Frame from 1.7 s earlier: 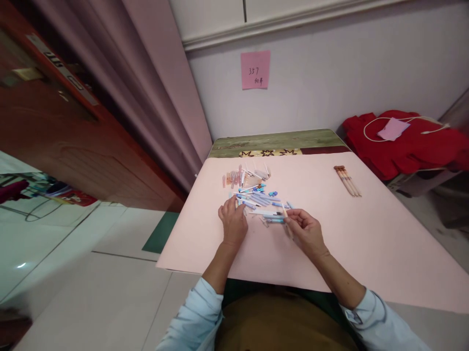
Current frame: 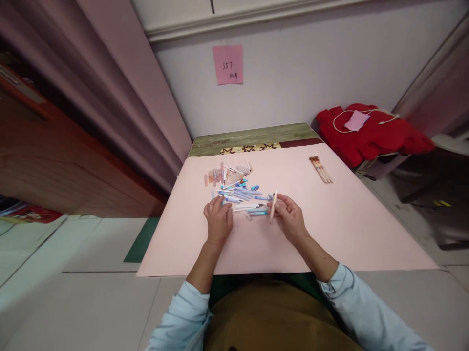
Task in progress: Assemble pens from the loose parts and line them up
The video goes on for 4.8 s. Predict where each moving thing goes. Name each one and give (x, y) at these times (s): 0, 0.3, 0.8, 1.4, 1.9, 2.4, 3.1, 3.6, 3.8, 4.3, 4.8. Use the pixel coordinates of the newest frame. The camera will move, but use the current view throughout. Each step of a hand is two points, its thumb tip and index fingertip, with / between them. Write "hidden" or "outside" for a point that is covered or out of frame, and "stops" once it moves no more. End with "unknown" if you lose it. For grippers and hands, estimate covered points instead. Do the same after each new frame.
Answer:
left hand: (229, 210)/(232, 207) (226, 211)/(230, 209) (227, 209)/(231, 208) (233, 205)/(236, 206) (236, 205)/(240, 206) (237, 211)/(239, 214) (229, 212)/(231, 213) (228, 210)/(230, 212) (232, 208)/(231, 211) (229, 206)/(231, 209) (235, 206)/(236, 207)
right hand: (275, 203)/(275, 197) (273, 206)/(274, 197) (271, 208)/(272, 200) (270, 208)/(270, 200) stops

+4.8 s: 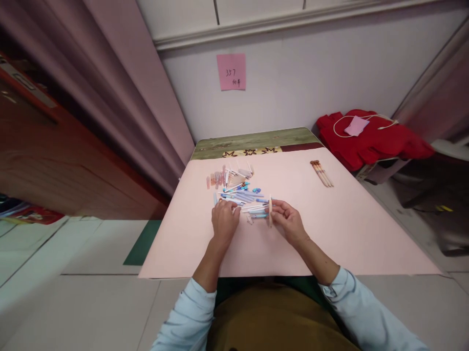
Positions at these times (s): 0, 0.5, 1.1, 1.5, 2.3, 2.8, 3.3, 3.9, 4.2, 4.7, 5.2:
pale peach pen barrel: (270, 212) (272, 207) (267, 213) (258, 214) (220, 199) (225, 202) (226, 201) (208, 200) (200, 204) (201, 203) (191, 196)
left hand: (238, 208)/(239, 209) (262, 209)/(269, 218) (254, 214)/(252, 214) (246, 210)/(250, 211) (217, 203)/(218, 196) (220, 205)/(221, 197) (223, 204)/(224, 197) (206, 204)/(205, 198) (198, 203)/(200, 205) (203, 206)/(202, 204) (191, 200)/(191, 198)
right hand: (271, 212)/(270, 204) (273, 211)/(272, 201) (270, 215)/(268, 212) (267, 217)/(265, 209) (282, 205)/(281, 206) (272, 211)/(270, 210) (271, 211)/(270, 209) (274, 211)/(273, 210) (277, 208)/(276, 209) (243, 212)/(241, 211) (220, 211)/(221, 205)

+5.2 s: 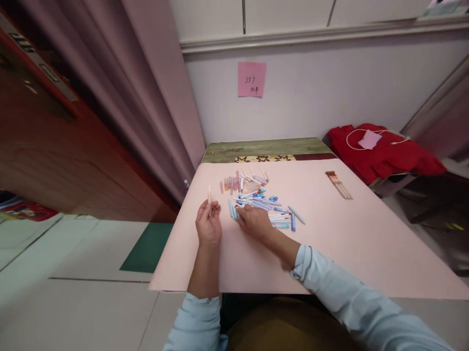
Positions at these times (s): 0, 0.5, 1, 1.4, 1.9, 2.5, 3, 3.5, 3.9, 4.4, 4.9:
pale peach pen barrel: (210, 200) (220, 200) (222, 198) (223, 199) (226, 199) (226, 200) (225, 204) stops
short peach pen section with brown end: (241, 211) (243, 212) (245, 213) (298, 206) (310, 204) (319, 204) (321, 206) (309, 207) (288, 197) (280, 192) hidden
left hand: (210, 204)/(209, 202) (220, 204)/(220, 202) (221, 205)/(221, 203) (222, 205)/(221, 203) (225, 203)/(226, 201) (225, 205)/(226, 201) stops
right hand: (239, 217)/(238, 211) (237, 221)/(237, 207) (246, 224)/(246, 209) (296, 210)/(295, 206) (309, 206)/(307, 205) (316, 205)/(319, 200) (311, 207)/(320, 199) (307, 208)/(309, 209) (289, 197)/(288, 198) (278, 191)/(275, 193) (261, 190)/(262, 194)

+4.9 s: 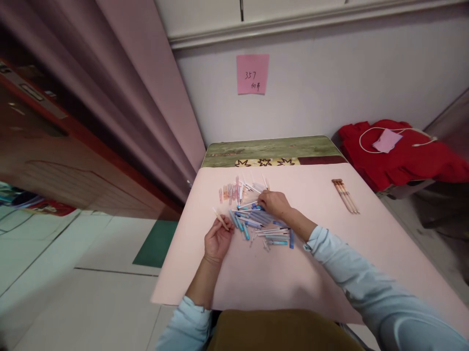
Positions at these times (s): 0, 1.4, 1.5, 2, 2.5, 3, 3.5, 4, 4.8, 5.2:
pale peach pen barrel: (221, 219) (246, 227) (249, 229) (236, 225) (225, 229) (230, 230) (232, 223) (244, 227) (240, 221) (219, 228)
short peach pen section with brown end: hidden (276, 220) (272, 225) (247, 231) (239, 230) (243, 231) (244, 221) (262, 236) (259, 227) (238, 229)
left hand: (222, 223)/(223, 217) (251, 233)/(250, 230) (257, 234)/(254, 233) (246, 226)/(243, 228) (241, 227)/(238, 230) (247, 227)/(244, 229) (248, 221)/(245, 218) (261, 227)/(256, 229) (259, 222)/(254, 218) (237, 224)/(232, 224)
right hand: (261, 201)/(262, 205) (278, 227)/(276, 225) (272, 232)/(272, 230) (270, 229)/(270, 231) (258, 232)/(256, 234) (254, 227)/(253, 228) (281, 227)/(280, 226) (279, 233)/(281, 233) (288, 229)/(287, 228) (300, 223)/(298, 224)

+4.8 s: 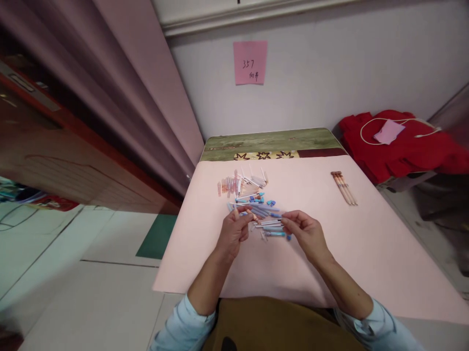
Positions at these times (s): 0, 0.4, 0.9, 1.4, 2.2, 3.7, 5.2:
pale peach pen barrel: (236, 213) (216, 220) (220, 218) (222, 219) (231, 216) (242, 230) (212, 226)
short peach pen section with brown end: (255, 218) (235, 220) (239, 220) (242, 220) (250, 223) (265, 235) (228, 220)
left hand: (254, 213)/(250, 209) (233, 216)/(229, 216) (238, 217)/(235, 214) (240, 217)/(237, 213) (249, 217)/(244, 215) (263, 232)/(255, 231) (232, 221)/(227, 220)
right hand: (283, 220)/(283, 219) (296, 214)/(295, 216) (297, 215)/(295, 214) (279, 217)/(279, 219) (272, 228)/(273, 230) (272, 236)/(275, 238) (287, 216)/(285, 218)

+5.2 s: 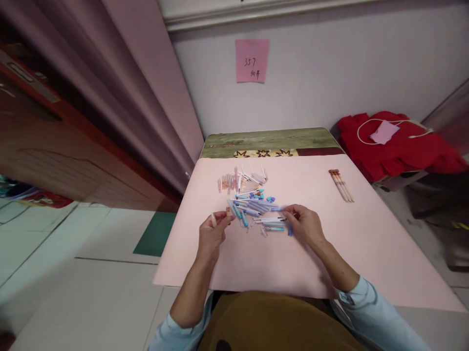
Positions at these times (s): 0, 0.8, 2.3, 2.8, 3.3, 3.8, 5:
pale peach pen barrel: (213, 220) (226, 230) (231, 223) (231, 229) (229, 225) (230, 226) (237, 224)
short peach pen section with brown end: (229, 214) (238, 222) (243, 214) (242, 216) (235, 214) (234, 214) (245, 214)
left hand: (233, 215)/(227, 214) (241, 224)/(237, 222) (245, 217)/(242, 216) (245, 220)/(242, 220) (239, 218)/(236, 216) (239, 218)/(236, 216) (248, 220)/(245, 216)
right hand: (286, 212)/(284, 214) (279, 218)/(275, 218) (290, 212)/(287, 211) (281, 217)/(278, 216) (257, 232)/(257, 233) (250, 228)/(250, 230) (278, 210)/(275, 209)

